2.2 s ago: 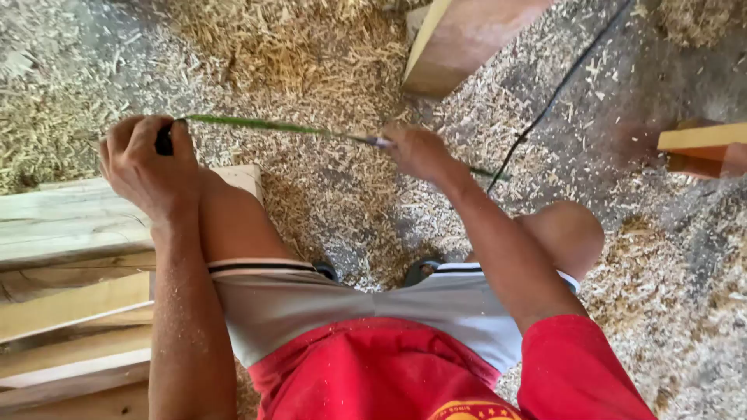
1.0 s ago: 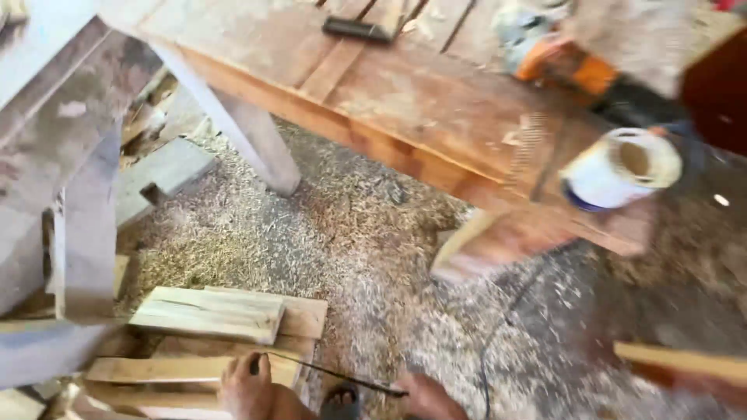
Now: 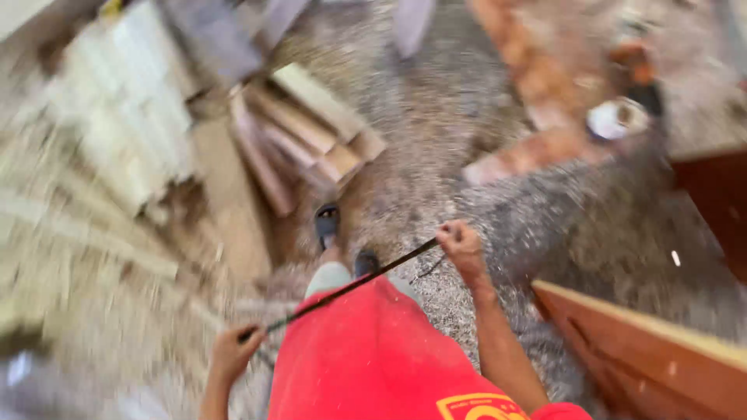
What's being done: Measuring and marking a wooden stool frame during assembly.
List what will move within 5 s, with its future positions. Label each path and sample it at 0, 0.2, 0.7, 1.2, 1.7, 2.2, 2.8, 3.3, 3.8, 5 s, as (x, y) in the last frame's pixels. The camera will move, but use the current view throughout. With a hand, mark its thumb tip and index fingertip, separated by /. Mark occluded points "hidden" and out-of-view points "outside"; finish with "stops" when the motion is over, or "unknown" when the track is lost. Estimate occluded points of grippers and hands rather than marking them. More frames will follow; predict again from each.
tape measure with green blade: (338, 292) (341, 286) (180, 314) outside outside outside outside outside outside outside
white ballpoint pen: (453, 237) (443, 214) (204, 183) outside outside outside outside outside outside outside
left hand: (263, 332)/(262, 326) (259, 350)/(257, 348) outside outside outside outside outside outside outside outside
right hand: (441, 231)/(442, 230) (422, 206)/(426, 198) (181, 187)/(184, 175) outside outside outside outside outside outside outside

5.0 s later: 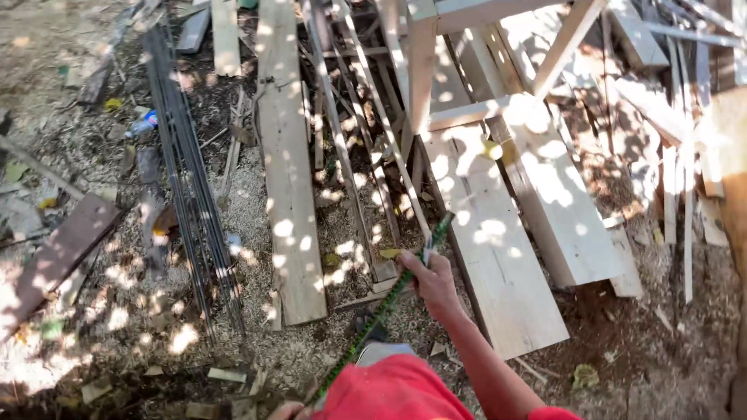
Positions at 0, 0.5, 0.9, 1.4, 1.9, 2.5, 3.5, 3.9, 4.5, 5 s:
tape measure with green blade: (379, 315) (343, 219) (257, 132) (270, 120) (322, 58) outside outside outside outside outside
white ballpoint pen: (426, 255) (399, 185) (350, 112) (344, 79) (366, 31) (419, 15) outside outside outside outside
right hand: (408, 253)/(403, 264) (380, 182)/(376, 189) (336, 104)/(333, 109) (337, 66)/(336, 71) (357, 6)/(381, 12) (408, 5)/(416, 9) outside (445, 33)/(449, 36) (417, 7)/(420, 13) outside

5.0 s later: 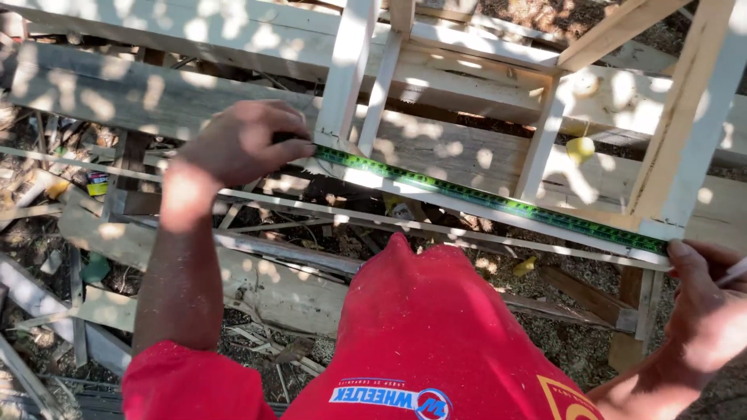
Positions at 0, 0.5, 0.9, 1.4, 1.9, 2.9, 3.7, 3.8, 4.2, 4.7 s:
tape measure with green blade: (479, 195) (479, 193) (448, 186) (456, 188) (454, 190) (453, 190) (454, 190) (453, 189) (474, 195) (473, 194)
white ballpoint pen: (733, 274) (730, 275) (730, 270) (729, 282) (731, 280) (718, 272) (723, 271) (724, 269) (732, 274) (732, 272)
left hand: (304, 149)/(302, 137) (307, 149)/(305, 140) (277, 148)/(284, 146) (268, 147)/(269, 141) (272, 150)/(274, 141) (270, 149)/(265, 138) (271, 149)/(270, 140) (280, 153)/(274, 142) (309, 153)/(305, 139) (311, 153)/(309, 140)
right hand: (673, 248)/(678, 242) (686, 257)/(688, 245) (692, 249)/(688, 238) (694, 259)/(694, 242) (691, 256)/(688, 243) (677, 250)/(668, 246) (680, 249)/(671, 245) (679, 250)/(670, 247) (680, 253)/(671, 253) (681, 252)/(678, 249)

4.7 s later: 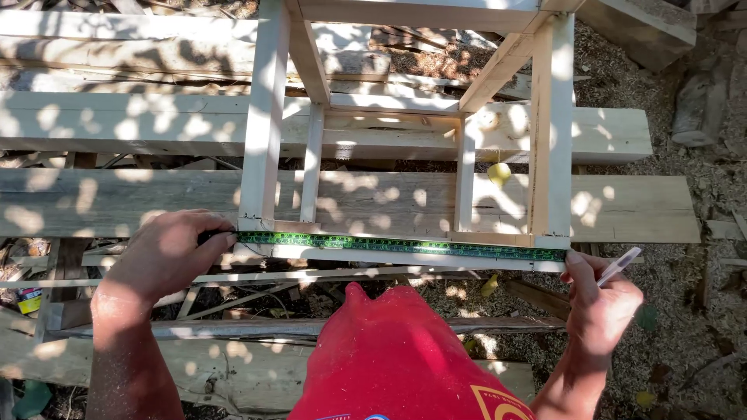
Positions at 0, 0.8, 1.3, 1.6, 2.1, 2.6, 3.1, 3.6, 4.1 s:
tape measure with green blade: (391, 245) (379, 245) (380, 228) (381, 220) (388, 173) (406, 53) (354, 69) (111, 252) (235, 158)
white ballpoint pen: (615, 268) (609, 269) (609, 247) (604, 246) (609, 182) (623, 9) outside (450, 26) (440, 46)
left hand: (233, 238)/(232, 226) (227, 244)/(220, 231) (224, 223)/(221, 221) (234, 210)/(225, 203) (236, 168)/(233, 166) (260, 71)/(255, 65) (185, 156)/(178, 151) (139, 391)/(150, 393) (223, 276)/(217, 284)
right hand: (575, 258)/(573, 257) (571, 259)/(568, 258) (573, 238)/(573, 233) (569, 239)/(574, 229) (568, 182)/(571, 173) (578, 36)/(585, 30) outside (427, 37)/(434, 44) (429, 57)/(438, 58)

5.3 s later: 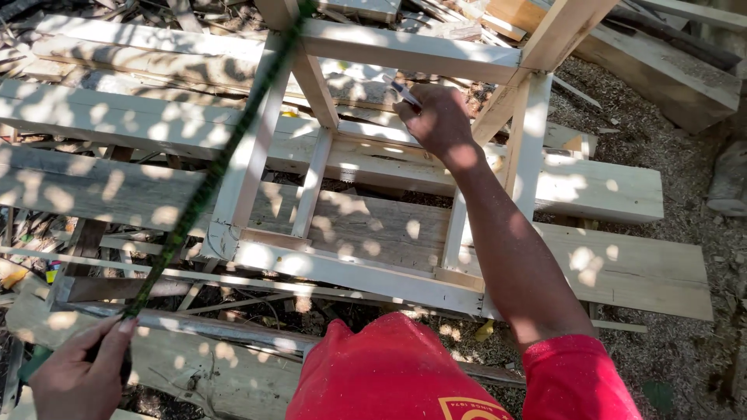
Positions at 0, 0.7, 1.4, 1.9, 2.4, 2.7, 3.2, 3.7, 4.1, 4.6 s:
tape measure with green blade: (210, 181) (240, 218) (209, 216) (175, 215) outside outside outside outside stops
white ballpoint pen: (404, 93) (422, 86) (412, 102) (410, 95) (384, 126) (390, 120) outside outside outside outside
left hand: (126, 321)/(122, 321) (103, 272)/(100, 270) unknown
right hand: (399, 108)/(407, 112) (411, 103)/(420, 103) (405, 115)/(416, 112) (380, 108)/(391, 115) (356, 140)/(358, 129) (364, 135)/(370, 137) outside outside outside outside

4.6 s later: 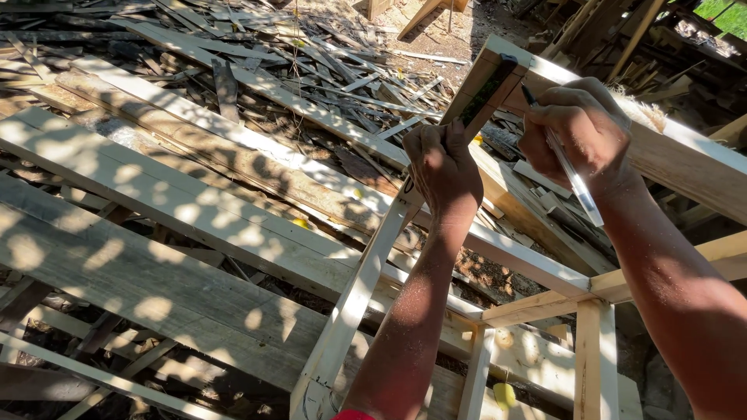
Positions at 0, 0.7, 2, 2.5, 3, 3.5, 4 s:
tape measure with green blade: (476, 105) (447, 119) (452, 118) (452, 116) (455, 113) (448, 111) (445, 115)
white ballpoint pen: (565, 161) outside outside outside (674, 359) (543, 329) outside
left hand: (456, 123)/(450, 136) (441, 128)/(432, 145) (444, 125)/(440, 140) (442, 125)/(438, 139) (449, 126)/(446, 140) (440, 124)/(436, 139) (439, 123)/(436, 129)
right hand: (529, 120)/(538, 113) outside outside outside (665, 317)/(661, 314) (526, 333)/(529, 339) outside

